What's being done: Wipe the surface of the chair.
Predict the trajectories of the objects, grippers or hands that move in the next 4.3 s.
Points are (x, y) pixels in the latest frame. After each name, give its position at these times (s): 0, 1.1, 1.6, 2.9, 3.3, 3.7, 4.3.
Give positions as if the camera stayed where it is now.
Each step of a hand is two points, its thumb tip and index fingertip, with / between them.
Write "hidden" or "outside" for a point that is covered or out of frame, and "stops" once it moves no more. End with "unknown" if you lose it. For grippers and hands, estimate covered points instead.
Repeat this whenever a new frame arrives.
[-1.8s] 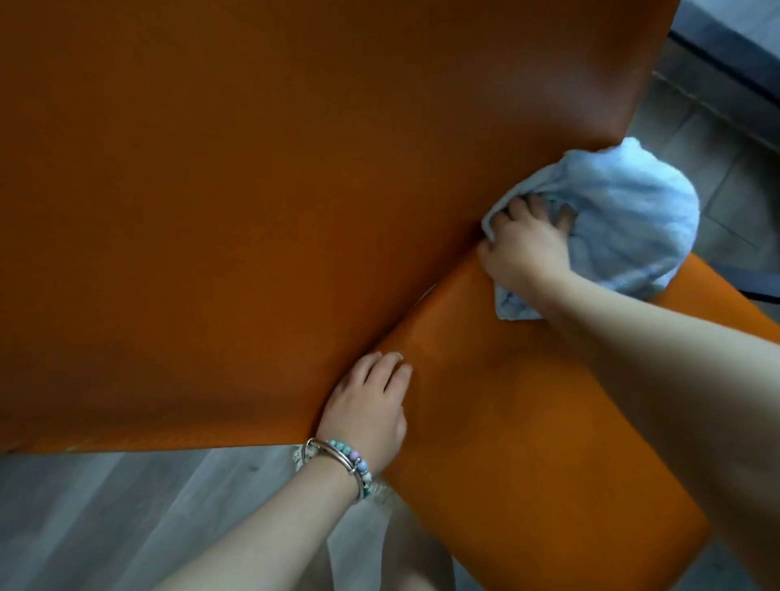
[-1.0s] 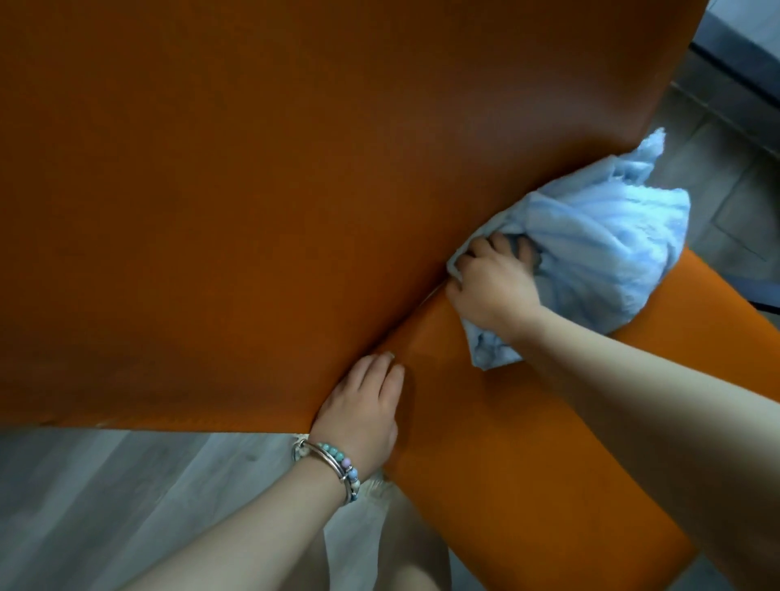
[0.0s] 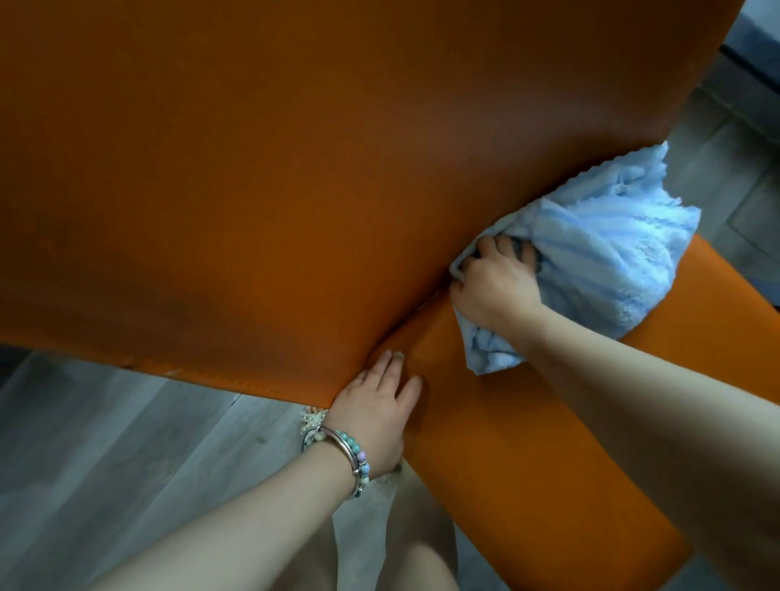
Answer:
light blue striped cloth: (585, 250) (507, 313) (518, 320) (458, 356) (472, 328) (437, 410) (507, 413)
left hand: (401, 410)/(425, 356) (359, 419)/(324, 367) (331, 399)/(314, 366) (337, 406)/(318, 348) (337, 397)/(314, 348) (343, 393)/(320, 348) (343, 389)/(316, 343)
right hand: (453, 274)/(462, 263) (391, 347)/(385, 325) (392, 344)/(394, 307) (369, 433)/(362, 412) (348, 388)/(364, 352) (456, 465)/(444, 472) (438, 475)/(448, 430)

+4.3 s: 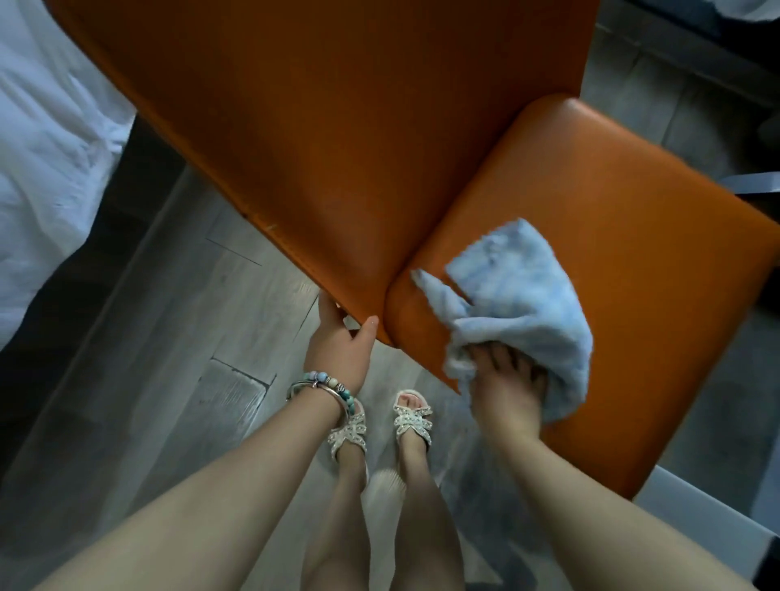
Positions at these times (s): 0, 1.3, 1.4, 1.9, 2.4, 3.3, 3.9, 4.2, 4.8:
light blue striped cloth: (518, 311) (325, 163) (297, 144) outside outside outside outside (568, 6) outside
left hand: (376, 310)/(342, 283) outside outside outside outside outside outside outside outside
right hand: (472, 381)/(472, 342) outside/(223, 42) outside outside outside outside outside outside outside

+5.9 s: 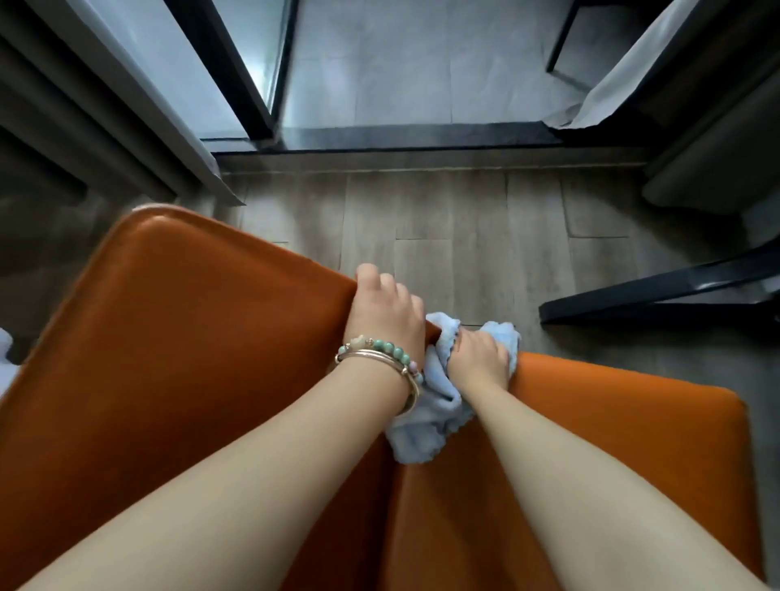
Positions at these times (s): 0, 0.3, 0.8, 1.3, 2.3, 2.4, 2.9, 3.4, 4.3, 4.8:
light blue striped cloth: (441, 388) (544, 404) (544, 413) (641, 417) (491, 333) (505, 304) (487, 390) (445, 468) outside outside
left hand: (414, 313)/(405, 300) (445, 343)/(437, 326) (481, 394)/(489, 362) (480, 419)/(477, 372) (407, 456)/(411, 423) (407, 461)/(412, 432) (401, 505)/(405, 478) outside/(357, 556) outside outside
right hand: (453, 334)/(452, 348) (555, 372)/(558, 382) (543, 370)/(539, 370) (605, 381)/(614, 360) (476, 286)/(468, 280) (396, 340)/(392, 315) (433, 399)/(441, 351) (382, 537)/(378, 494) outside outside

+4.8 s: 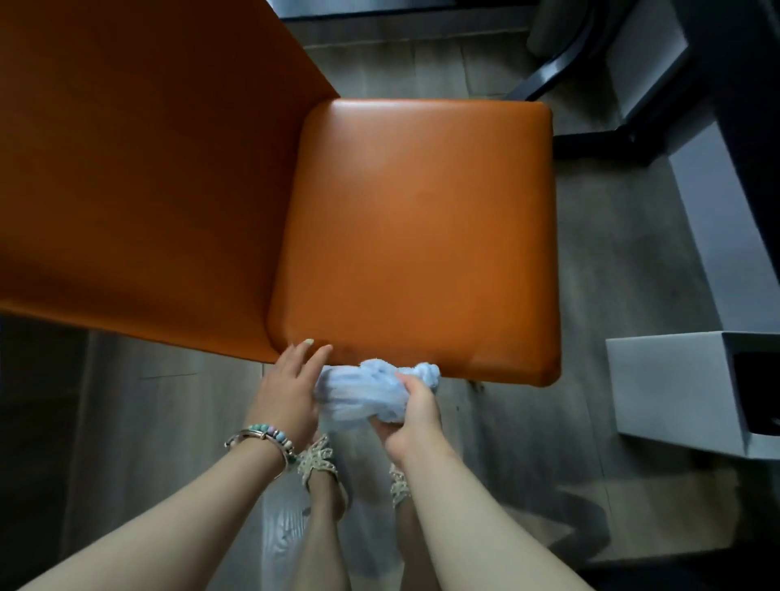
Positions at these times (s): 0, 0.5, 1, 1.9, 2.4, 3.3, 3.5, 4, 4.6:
light blue striped cloth: (372, 390) (432, 305) (532, 291) (222, 270) (193, 314) (262, 193) (269, 250) outside (241, 367)
left hand: (307, 384)/(323, 334) (304, 348)/(326, 295) (398, 283)/(409, 245) outside outside outside outside outside outside
right hand: (390, 374)/(380, 375) (387, 307)/(437, 260) (553, 222)/(572, 226) (217, 191)/(281, 196) (145, 249)/(183, 257) (220, 96)/(251, 91) (230, 191)/(247, 191) outside (237, 306)/(238, 316)

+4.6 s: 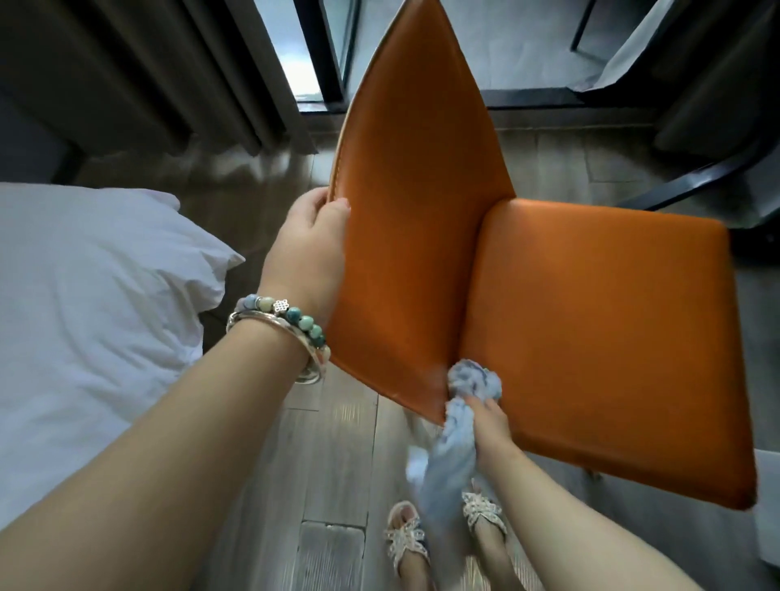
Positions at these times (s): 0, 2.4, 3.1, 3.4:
light blue striped cloth: (453, 439) hidden (173, 161) (167, 71)

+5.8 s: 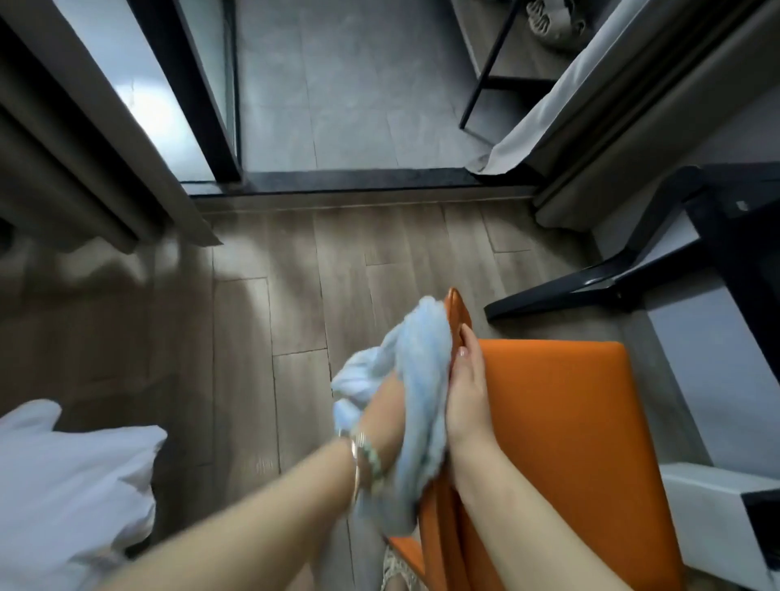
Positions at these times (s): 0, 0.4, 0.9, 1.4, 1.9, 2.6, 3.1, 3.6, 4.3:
light blue striped cloth: hidden hidden hidden (432, 306) (459, 280) (464, 277) (424, 298) (454, 283) (429, 308)

